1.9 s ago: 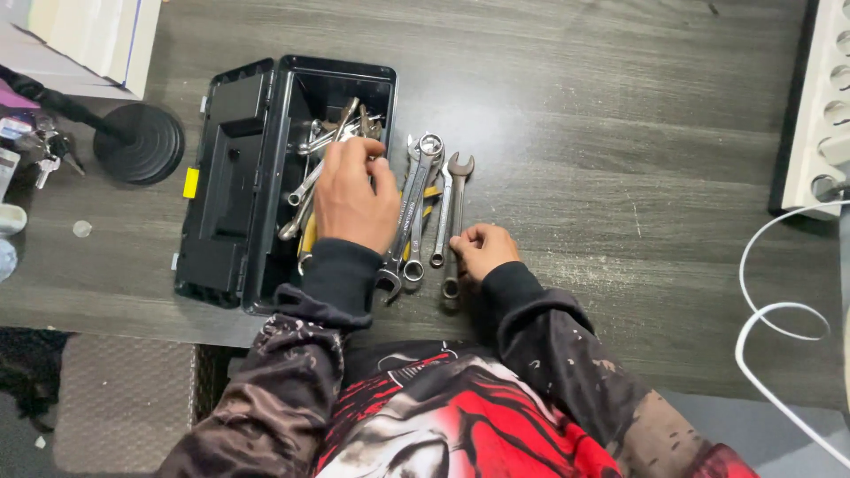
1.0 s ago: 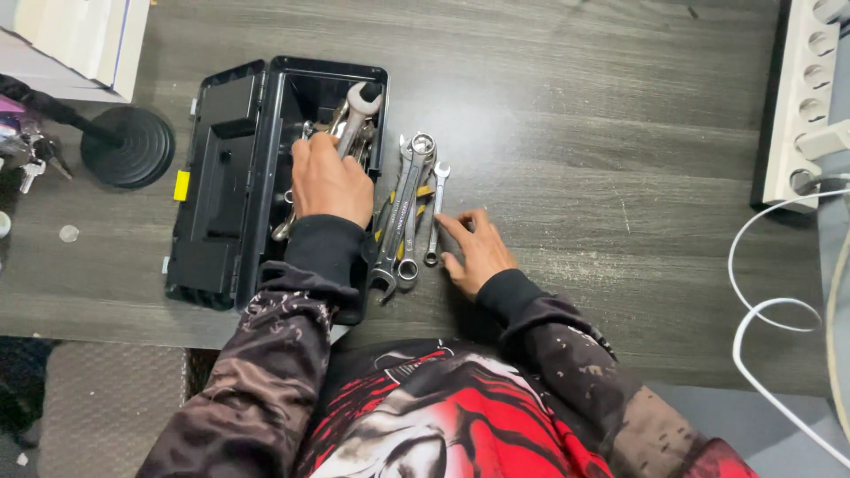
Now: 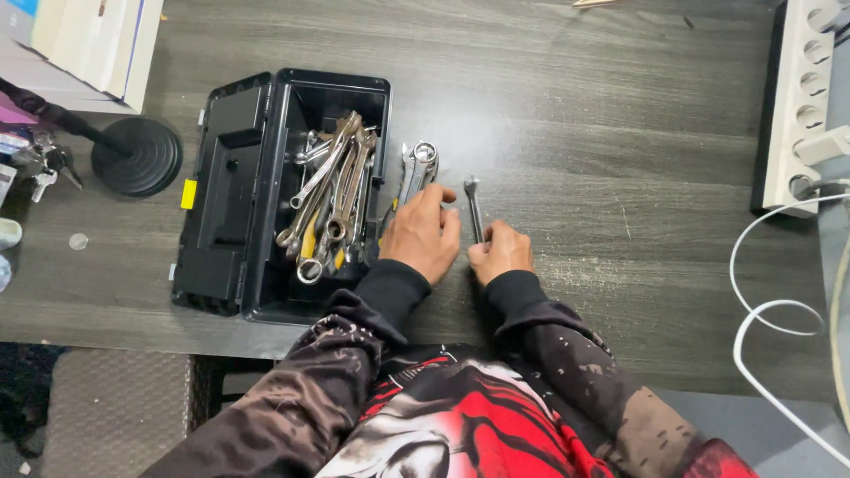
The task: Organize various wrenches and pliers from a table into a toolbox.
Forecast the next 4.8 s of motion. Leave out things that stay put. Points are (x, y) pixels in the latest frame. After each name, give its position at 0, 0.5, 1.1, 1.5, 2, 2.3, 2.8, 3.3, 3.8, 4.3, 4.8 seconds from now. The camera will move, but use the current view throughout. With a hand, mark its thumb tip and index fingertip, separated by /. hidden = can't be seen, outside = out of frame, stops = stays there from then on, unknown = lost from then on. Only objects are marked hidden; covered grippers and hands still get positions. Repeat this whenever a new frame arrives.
small silver combination wrench: (477, 220) (429, 175) (337, 162) (335, 168) hidden hidden hidden hidden hidden hidden hidden
large chrome combination wrench: (405, 222) (405, 222) (405, 222) (405, 222) (405, 222) (405, 222) (410, 220) (413, 224) (436, 220) (417, 189) (316, 192)
left hand: (452, 210)/(444, 198) (422, 181)/(418, 176) (331, 183)/(324, 169) (414, 172)/(412, 167) (447, 239)/(424, 209) (442, 228)/(414, 196) (439, 237)/(417, 201) (439, 234)/(416, 206) (455, 216)/(431, 206) (427, 188)/(416, 176) (339, 189)/(326, 173)
right hand: (479, 244)/(490, 233) (443, 230)/(440, 234) (437, 278)/(406, 232) (447, 262)/(438, 224) (468, 257)/(469, 221) (467, 259)/(467, 226) stops

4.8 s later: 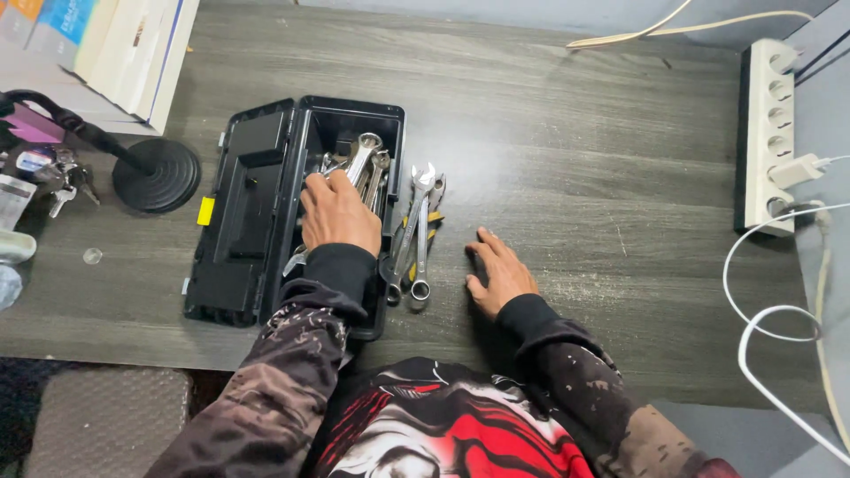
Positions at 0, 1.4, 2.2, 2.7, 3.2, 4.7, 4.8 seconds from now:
dull silver combination wrench: (406, 235) (417, 244) (393, 181) (323, 211) stops
bright chrome combination wrench: (422, 232) (422, 232) (422, 232) (422, 232) (424, 229) (382, 166) (360, 171)
left hand: (352, 206)/(340, 190) (433, 249)/(413, 219) (390, 154)/(381, 153) (328, 195)/(320, 193) (454, 227)/(432, 216) (392, 175)/(380, 163) (369, 180)/(356, 169)
right hand: (471, 279)/(472, 246) (474, 267)/(472, 245) stops

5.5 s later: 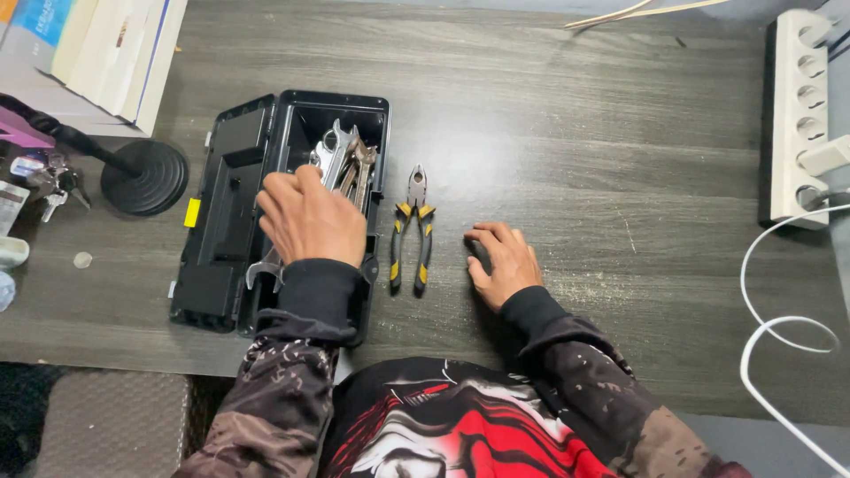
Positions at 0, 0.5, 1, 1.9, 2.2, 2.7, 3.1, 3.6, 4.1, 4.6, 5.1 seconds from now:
yellow and black pliers: (413, 226) (414, 226) (411, 226) (452, 188) (392, 143) (307, 177) stops
left hand: (330, 200)/(317, 189) (451, 259)/(423, 233) (432, 251)/(405, 232) (460, 204)/(441, 203) (401, 179)/(384, 167) (323, 195)/(298, 181) (386, 185)/(377, 173) (435, 259)/(399, 223) (442, 218)/(438, 199) (372, 199)/(362, 184) (348, 184)/(346, 167)

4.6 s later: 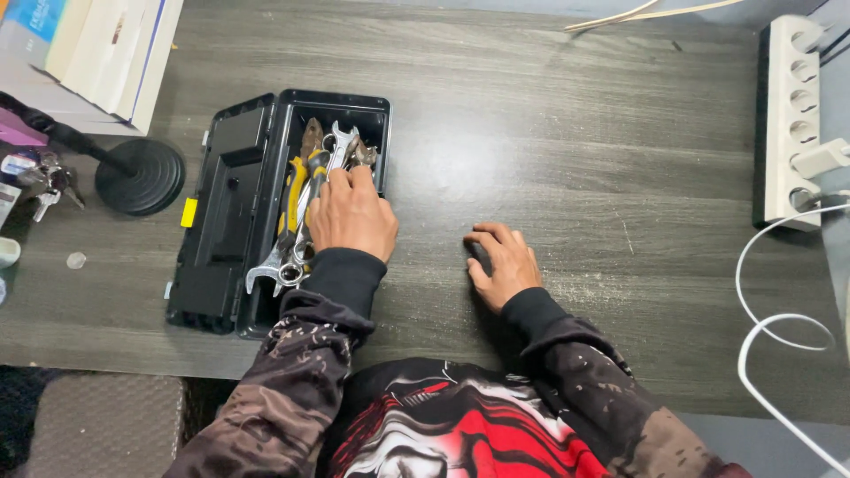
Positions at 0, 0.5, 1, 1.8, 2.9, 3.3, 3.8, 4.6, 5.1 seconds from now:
bright chrome combination wrench: (325, 194) (325, 194) (325, 194) (325, 194) (325, 194) (325, 194) (330, 190) (330, 170) (467, 222)
yellow and black pliers: (307, 179) (307, 179) (304, 180) (422, 174) (439, 216) stops
rusty brown combination wrench: hidden hidden hidden hidden hidden hidden hidden (338, 171) (486, 213)
left hand: (372, 199)/(363, 184) (349, 184)/(347, 167) (325, 193)/(298, 187) (431, 191)/(414, 190) (449, 196)/(437, 175) (348, 201)/(326, 186) (340, 194)/(319, 185) (337, 178)/(322, 178) (473, 220)/(458, 214)
right hand: (472, 263)/(469, 237) (472, 261)/(470, 237) (474, 260)/(472, 235) (475, 260)/(474, 235) (475, 261)/(474, 235) (474, 261)/(473, 235) (475, 261)/(473, 236) (475, 259)/(474, 233) (487, 208)/(479, 209)

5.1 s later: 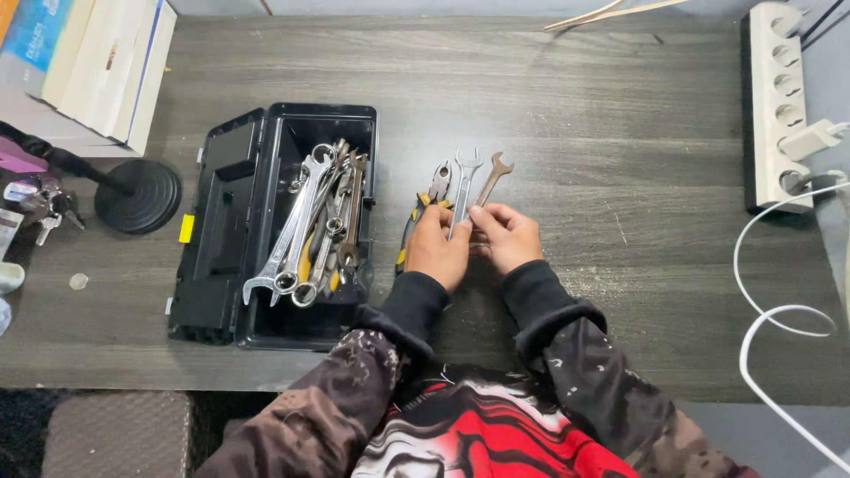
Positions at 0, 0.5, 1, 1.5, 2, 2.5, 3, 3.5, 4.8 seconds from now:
large chrome combination wrench: (291, 222) (291, 222) (291, 222) (291, 222) (291, 222) (291, 222) (290, 221) (295, 220) (540, 252)
dull silver combination wrench: (301, 222) (301, 222) (301, 222) (301, 222) (301, 222) (301, 222) (297, 221) (299, 217) (487, 256)
bright chrome combination wrench: (456, 223) (472, 248) stops
rusty brown combination wrench: (475, 212) (508, 248) stops
left hand: (462, 220)/(448, 215) (475, 255)/(470, 240) (484, 265)/(467, 231) (414, 200)/(414, 192) (326, 216)/(314, 208) (316, 208)/(294, 205) (317, 205)/(291, 206) (315, 205)/(295, 205) (487, 237)/(486, 234)
right hand: (476, 208)/(468, 210) (507, 244)/(514, 246) (496, 248)/(510, 238) (503, 240)/(514, 236) (504, 241)/(514, 235) (501, 245)/(515, 234) (503, 242)/(516, 233) (505, 242)/(518, 231) (539, 222)/(530, 233)

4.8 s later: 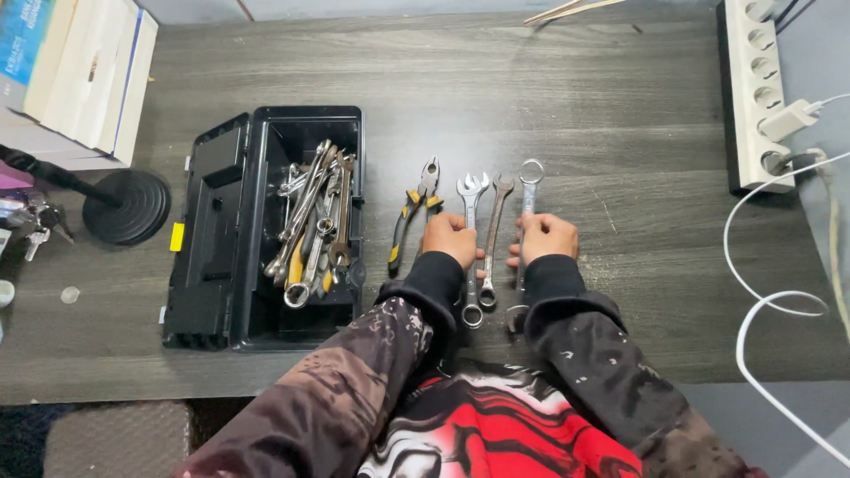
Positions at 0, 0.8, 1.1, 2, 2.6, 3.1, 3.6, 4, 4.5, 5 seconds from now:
dark steel combination wrench: hidden hidden hidden hidden hidden (316, 145) (511, 210) (571, 236) (563, 237) (562, 240)
small silver combination wrench: hidden hidden hidden hidden hidden (309, 128) (409, 196) (385, 213) stops
left hand: (471, 231)/(470, 228) (497, 243)/(477, 214) (500, 240)/(477, 210) (324, 206)/(287, 206) (316, 209)/(286, 197) (311, 152)/(306, 161) (410, 200)/(420, 207) (404, 226)/(377, 216) (403, 204)/(392, 187) (314, 204)/(279, 199)
right hand: (522, 213)/(514, 224) (532, 231)/(541, 231) (531, 233)/(540, 232) (537, 222)/(546, 227) (537, 224)/(549, 226) (502, 196)/(508, 195) (511, 194)/(505, 198) (569, 235)/(575, 230) (557, 231)/(575, 223) (515, 231)/(540, 205)

